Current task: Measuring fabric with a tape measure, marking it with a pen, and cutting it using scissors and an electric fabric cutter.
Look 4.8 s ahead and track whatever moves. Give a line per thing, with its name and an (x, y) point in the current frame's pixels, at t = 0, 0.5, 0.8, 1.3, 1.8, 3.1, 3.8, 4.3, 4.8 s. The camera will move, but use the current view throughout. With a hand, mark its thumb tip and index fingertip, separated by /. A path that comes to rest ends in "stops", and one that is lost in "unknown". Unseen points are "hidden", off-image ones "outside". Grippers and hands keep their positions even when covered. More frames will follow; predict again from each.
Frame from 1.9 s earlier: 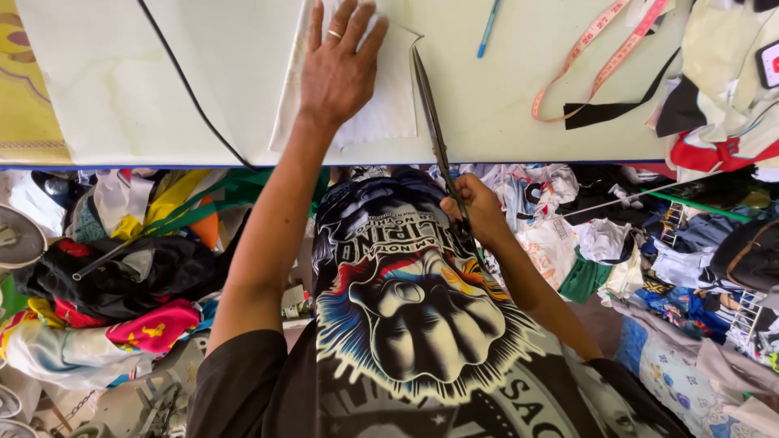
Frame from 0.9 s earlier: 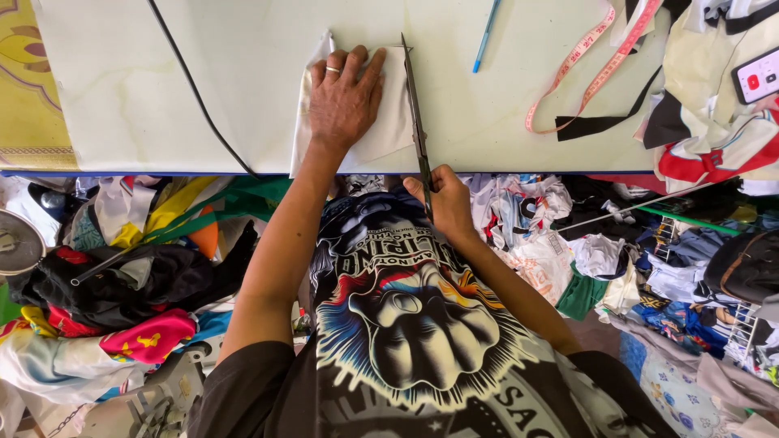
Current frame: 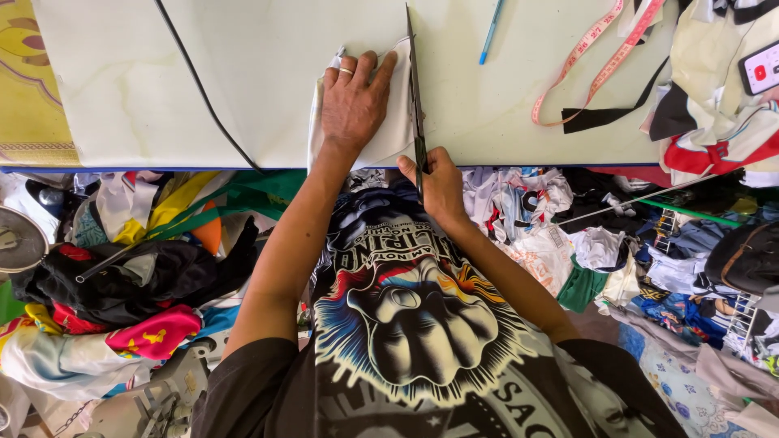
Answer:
white fabric piece: (383, 122) (384, 121) (382, 119) (384, 120) (383, 118) (346, 48) (349, 54) (349, 51) (347, 47)
large black scissors: (417, 122) (404, 111) (401, 107) (406, 101) (402, 102) (471, 147) (479, 151) (472, 139) (468, 135)
left hand: (380, 76)/(390, 52) (377, 76)/(389, 52) (376, 75)/(388, 50) (379, 75)/(388, 53) (378, 74)/(387, 52) (415, 81)/(412, 73) (407, 78)/(414, 91) stops
right hand: (399, 158)/(421, 171) (396, 156)/(418, 174) (400, 155)/(416, 174) (400, 149)/(418, 169) (399, 151)/(416, 172) (450, 204)/(467, 212) (459, 205)/(468, 213) (441, 182)/(463, 194) (441, 186)/(464, 199)

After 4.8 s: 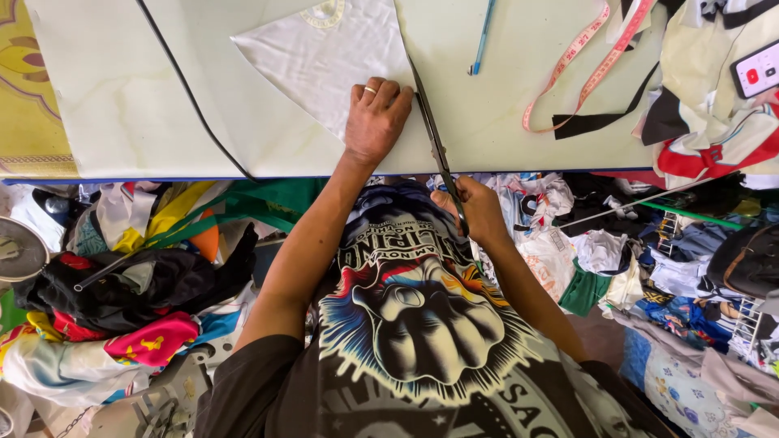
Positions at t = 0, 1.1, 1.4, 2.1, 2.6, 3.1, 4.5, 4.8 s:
white fabric piece: (335, 61) (336, 61) (335, 60) (338, 58) (332, 74) (332, 74) (368, 64) (346, 71)
large black scissors: (438, 150) (436, 140) (435, 136) (428, 128) (537, 78) (551, 66) stops
left hand: (392, 89)/(404, 98) (406, 93)/(407, 99) (406, 92)/(407, 98) (407, 93)/(407, 101) (417, 143)/(425, 133) (443, 379)/(484, 334) (370, 97)/(368, 71) (358, 97)/(346, 69)
right hand: (431, 194)/(454, 207) (429, 178)/(447, 189) (427, 179)/(446, 190) (418, 174)/(436, 188) (499, 118)/(529, 132) (444, 100)/(421, 60) (460, 103)/(467, 78) (444, 116)/(448, 94)

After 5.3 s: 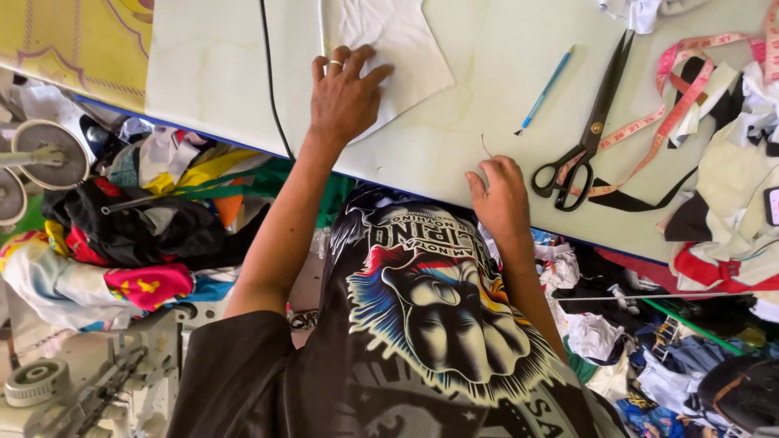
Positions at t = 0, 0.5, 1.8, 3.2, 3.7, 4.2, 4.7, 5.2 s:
white fabric piece: (389, 55) (429, 42) (425, 32) (444, 44) stops
large black scissors: (593, 134) (593, 134) (593, 134) (601, 108) (594, 127) (603, 124) (446, 194) (411, 153)
left hand: (377, 83)/(389, 63) (382, 36)/(365, 2) (354, 40)/(353, 20) (405, 119)/(393, 94) (407, 119)/(396, 89) (370, 96)/(367, 64) (367, 93)/(363, 72) (367, 89)/(362, 68)
right hand: (468, 174)/(481, 165) (463, 122)/(482, 101) (501, 69)/(507, 45) (553, 136)/(577, 122) (556, 170)/(567, 157) (583, 187)/(601, 165) (452, 240)/(465, 228) (411, 203)/(414, 206)

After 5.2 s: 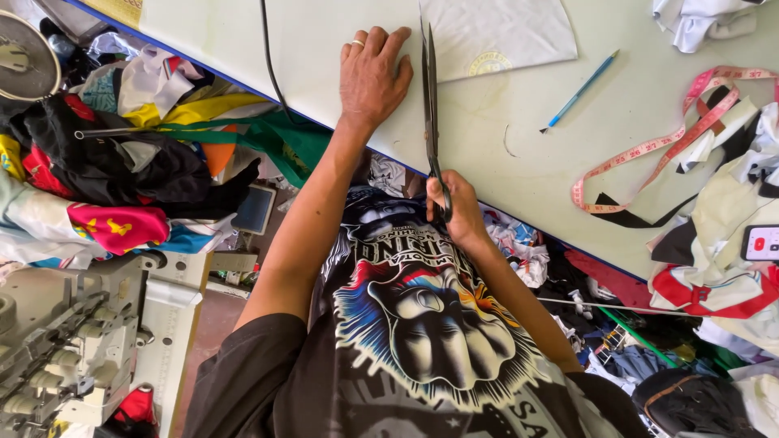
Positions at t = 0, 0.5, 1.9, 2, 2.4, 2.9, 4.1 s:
large black scissors: (432, 134) (427, 117) (434, 110) (434, 113) (574, 125) (656, 115) (656, 115)
left hand: (404, 55)/(404, 30) (408, 37)/(412, 28) (408, 38)/(405, 19) (406, 37)/(405, 16) (437, 46)/(417, 6) (446, 48)/(442, 13) (438, 44)/(431, 11)
right hand: (433, 188)/(428, 190) (434, 159)/(426, 177) (431, 154)/(437, 174) (434, 158)/(442, 178) (526, 158)/(537, 172) (733, 220)/(746, 227) (571, 108)/(599, 92)

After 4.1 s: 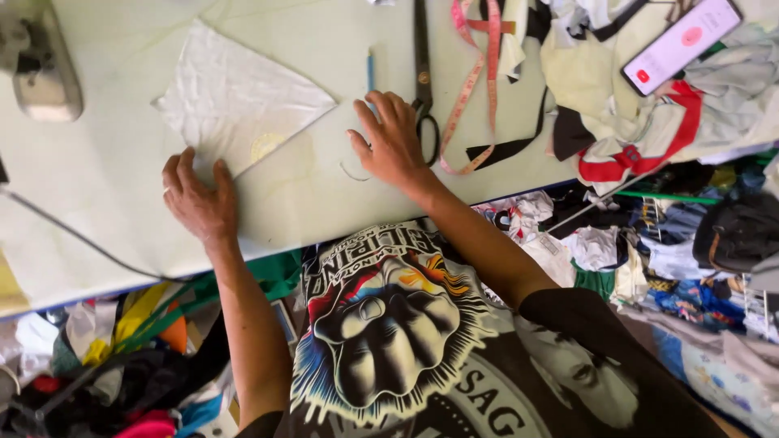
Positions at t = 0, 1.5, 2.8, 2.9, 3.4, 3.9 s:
white fabric piece: (237, 101) (247, 118) (195, 160) (196, 162) (60, 260) hidden
large black scissors: (422, 83) (422, 83) (422, 83) (422, 83) (422, 83) (454, 83)
pink tape measure: (481, 79) (481, 79) (481, 79) (481, 79) (481, 79) (483, 52)
left hand: (220, 164)/(190, 151) (225, 195)/(220, 196) outside (88, 146)/(24, 143) outside unknown
right hand: (357, 124)/(361, 100) (308, 130)/(314, 115) (204, 182)/(195, 150) (223, 155)/(223, 128) (386, 74)/(381, 47) (439, 34)/(435, 19)

